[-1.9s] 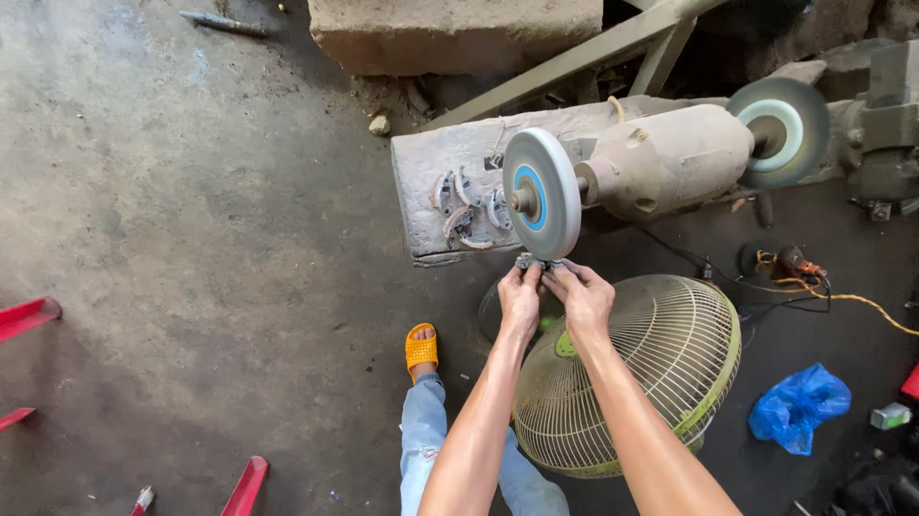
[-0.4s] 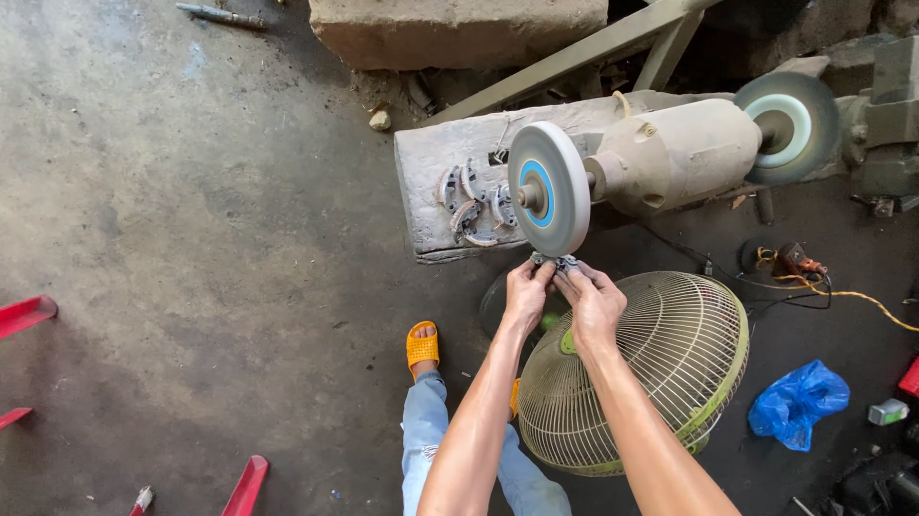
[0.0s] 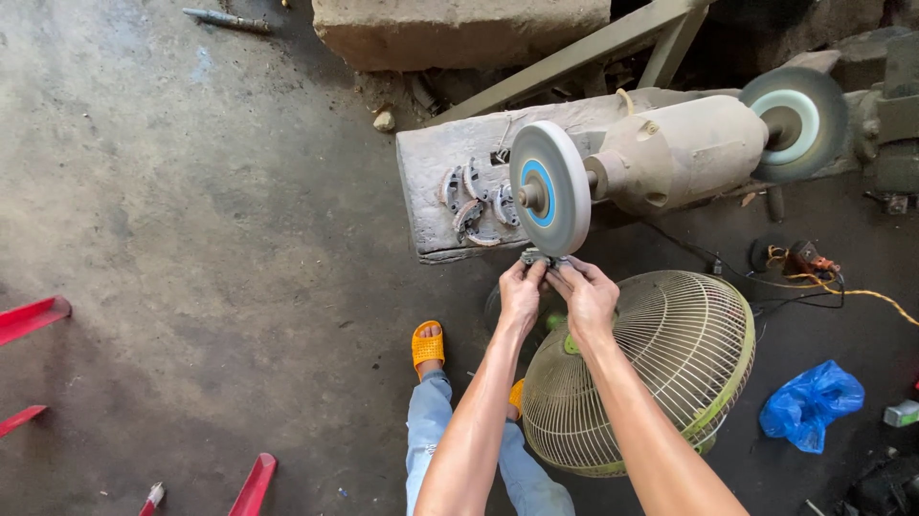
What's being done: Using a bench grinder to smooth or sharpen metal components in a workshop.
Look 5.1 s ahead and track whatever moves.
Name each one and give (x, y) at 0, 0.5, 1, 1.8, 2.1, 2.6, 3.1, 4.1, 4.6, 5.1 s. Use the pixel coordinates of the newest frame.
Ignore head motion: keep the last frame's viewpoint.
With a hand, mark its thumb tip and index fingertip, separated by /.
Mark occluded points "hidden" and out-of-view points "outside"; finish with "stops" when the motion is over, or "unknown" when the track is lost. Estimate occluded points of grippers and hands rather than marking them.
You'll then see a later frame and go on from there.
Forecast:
curved metal clutch shoe: (546, 258) (556, 259) (542, 260) (553, 257) (559, 258) (516, 287) (538, 257) (526, 288) (533, 258) (545, 259)
left hand: (545, 262)/(545, 261) (555, 259)/(554, 255) (546, 257)/(543, 253) (553, 257)/(551, 255) (559, 258)/(556, 256) (515, 295)/(504, 273) (538, 260)/(535, 256) (522, 301)/(508, 267) (513, 262)/(510, 260) (529, 255)/(526, 256)
right hand: (560, 264)/(565, 258) (570, 260)/(576, 254) (561, 258)/(564, 253) (570, 258)/(576, 253) (576, 257)/(584, 252) (531, 296)/(541, 287) (560, 258)/(564, 255) (527, 297)/(532, 282) (533, 259)/(534, 253) (548, 257)/(553, 252)

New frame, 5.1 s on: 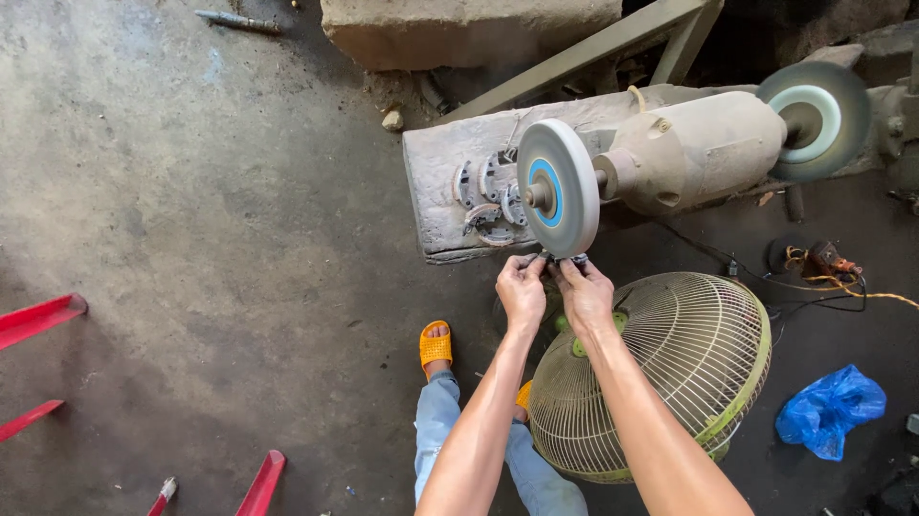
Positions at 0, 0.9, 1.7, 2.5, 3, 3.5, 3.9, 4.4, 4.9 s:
curved metal clutch shoe: (557, 259) (562, 259) (568, 258) (572, 261) (574, 259) (581, 261) (569, 262) (573, 261) (581, 257)
left hand: (540, 256)/(538, 257) (544, 258)/(541, 260) (549, 257)/(547, 257) (553, 258)/(550, 259) (556, 260)/(554, 261) (560, 260)/(556, 261) (552, 265)/(548, 265) (556, 265)/(552, 266) (562, 262)/(557, 263)
right hand: (560, 258)/(565, 253) (564, 258)/(570, 251) (572, 256)/(577, 249) (573, 256)/(578, 251) (578, 258)/(581, 250) (585, 259)/(587, 252) (573, 260)/(575, 255) (578, 261)/(578, 255) (586, 255)/(585, 250)

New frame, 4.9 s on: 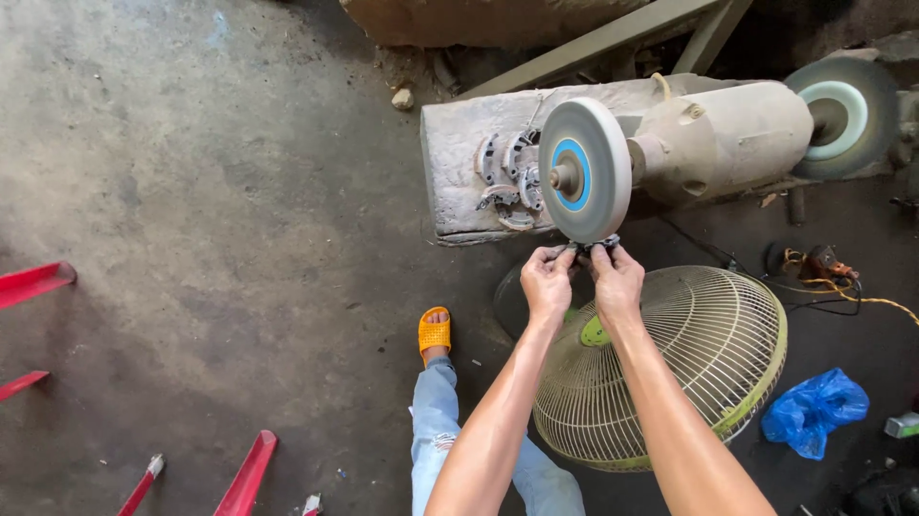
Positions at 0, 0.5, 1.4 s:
curved metal clutch shoe: (589, 245) (570, 250) (575, 251)
right hand: (594, 244)/(593, 238) (577, 249)/(575, 245) (585, 249)/(580, 247)

